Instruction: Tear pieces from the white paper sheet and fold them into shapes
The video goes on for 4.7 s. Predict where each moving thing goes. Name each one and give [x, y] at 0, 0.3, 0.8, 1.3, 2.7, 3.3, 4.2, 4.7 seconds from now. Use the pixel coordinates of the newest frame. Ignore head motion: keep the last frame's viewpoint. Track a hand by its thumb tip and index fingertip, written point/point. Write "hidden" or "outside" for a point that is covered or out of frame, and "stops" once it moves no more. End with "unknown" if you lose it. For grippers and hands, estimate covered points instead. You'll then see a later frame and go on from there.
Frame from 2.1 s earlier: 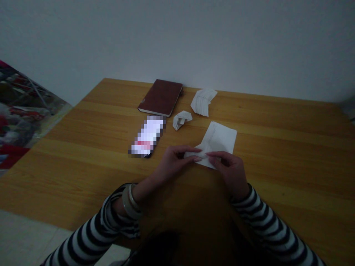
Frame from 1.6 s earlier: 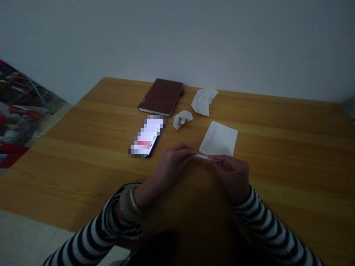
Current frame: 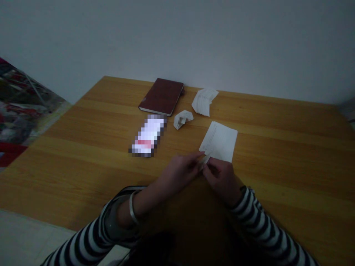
small creased white paper square: [205, 160] [210, 160] [202, 166] [204, 155] [194, 149] [197, 155] [202, 158] [207, 158]
left hand: [202, 167]/[206, 156] [201, 171]/[206, 158] [200, 168]/[208, 147] [200, 153]/[202, 162] [196, 149]/[196, 148] [201, 162]/[199, 151] [200, 156]/[203, 147] [204, 164]/[206, 149]
right hand: [203, 166]/[202, 172] [205, 165]/[207, 159] [213, 166]/[205, 164] [211, 161]/[207, 154] [207, 160]/[205, 152] [206, 161]/[206, 163] [202, 162]/[207, 147] [208, 166]/[206, 153]

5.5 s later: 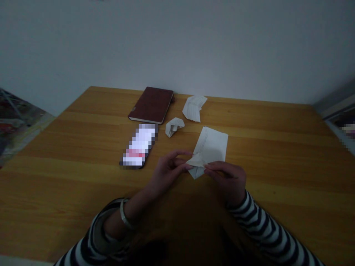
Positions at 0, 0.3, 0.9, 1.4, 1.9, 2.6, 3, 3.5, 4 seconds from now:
small creased white paper square: [197, 166] [199, 168] [197, 161] [200, 163] [197, 163] [191, 165] [196, 174] [205, 165] [200, 168]
left hand: [193, 164]/[194, 155] [195, 162]/[197, 160] [190, 159]/[193, 155] [192, 166]/[195, 160] [194, 163]/[191, 155] [192, 160]/[191, 160] [198, 167]/[197, 166] [186, 155]/[184, 140] [194, 165]/[198, 162]
right hand: [205, 170]/[207, 170] [207, 166]/[210, 171] [214, 159]/[209, 158] [206, 165]/[209, 164] [204, 164]/[208, 167] [214, 160]/[214, 153] [199, 169]/[205, 180] [211, 158]/[213, 175] [206, 163]/[206, 178]

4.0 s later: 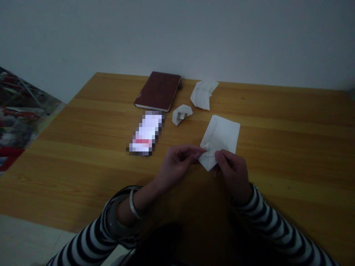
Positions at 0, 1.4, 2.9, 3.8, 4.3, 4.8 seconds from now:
small creased white paper square: [209, 157] [204, 152] [208, 150] [210, 156] [208, 155] [207, 159]
left hand: [203, 154]/[207, 151] [205, 160]/[205, 144] [196, 156]/[202, 148] [203, 160]/[205, 164] [205, 158]/[206, 157] [204, 162]/[206, 162]
right hand: [216, 152]/[215, 168] [215, 155]/[216, 148] [213, 154]/[215, 144] [213, 157]/[211, 151] [211, 157]/[208, 152] [212, 157]/[209, 156]

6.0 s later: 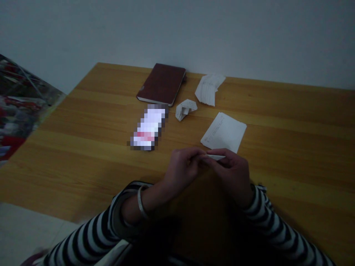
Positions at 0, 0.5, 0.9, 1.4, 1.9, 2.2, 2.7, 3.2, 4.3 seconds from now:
small creased white paper square: [214, 157] [214, 150] [215, 155] [212, 151] [210, 153] [208, 153] [210, 154] [209, 157] [205, 157]
left hand: [204, 157]/[209, 160] [204, 152]/[211, 148] [209, 157]/[218, 151] [207, 161]/[211, 158] [208, 156]/[213, 145] [211, 154]/[211, 146] [212, 161]/[212, 145] [204, 161]/[213, 153] [202, 151]/[205, 154]
right hand: [205, 159]/[207, 154] [213, 155]/[211, 151] [215, 155]/[209, 155] [210, 159]/[211, 144] [219, 155]/[216, 151] [217, 155]/[213, 153] [212, 155]/[213, 152] [213, 156]/[213, 156] [214, 156]/[214, 156]

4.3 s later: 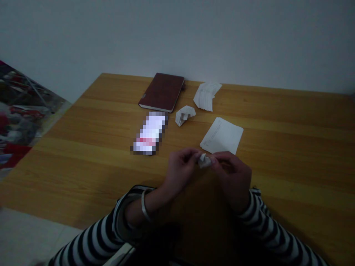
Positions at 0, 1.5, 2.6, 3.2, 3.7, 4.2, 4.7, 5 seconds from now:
small creased white paper square: [204, 160] [204, 157] [206, 156] [204, 157] [196, 161] [207, 161] [214, 156] [211, 157]
folded white paper shape: [185, 115] [185, 115] [185, 115] [185, 115] [185, 115] [185, 115] [190, 114] [202, 139]
left hand: [201, 154]/[204, 157] [201, 151]/[199, 156] [200, 150]/[203, 145] [200, 146]/[208, 151] [195, 145]/[205, 153] [202, 153]/[214, 154] [191, 122]/[188, 113] [207, 148]/[200, 129]
right hand: [212, 159]/[212, 158] [210, 163]/[206, 159] [211, 161]/[211, 154] [211, 158]/[208, 157] [199, 167]/[198, 162] [200, 167]/[200, 169] [214, 157]/[213, 156] [211, 159]/[210, 159]

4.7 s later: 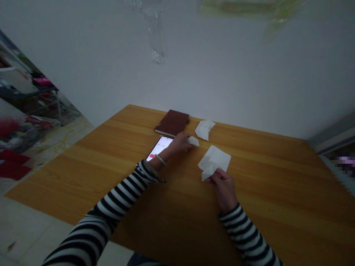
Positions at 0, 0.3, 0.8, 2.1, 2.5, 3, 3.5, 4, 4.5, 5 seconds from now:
small creased white paper square: [209, 172] [207, 173] [207, 176] [217, 168] [213, 165] [213, 166] [212, 166] [214, 167] stops
folded white paper shape: [193, 141] [201, 159] [202, 164] [193, 142] [195, 140] stops
left hand: [193, 146]/[192, 140] [205, 165]/[200, 152] [203, 162]/[204, 156] [188, 138]/[187, 135] [193, 148]/[193, 140] [207, 175]/[212, 162] [202, 168]/[208, 160] [205, 168]/[209, 160] [205, 170]/[209, 163] [206, 172]/[210, 166]
right hand: [209, 172]/[208, 173] [207, 175]/[206, 175] [206, 177]/[204, 177] [218, 169]/[216, 163] [210, 172]/[214, 161] [211, 174]/[212, 166] [214, 177]/[213, 166] [220, 181]/[214, 164] [218, 176]/[213, 166] [218, 176]/[213, 166]

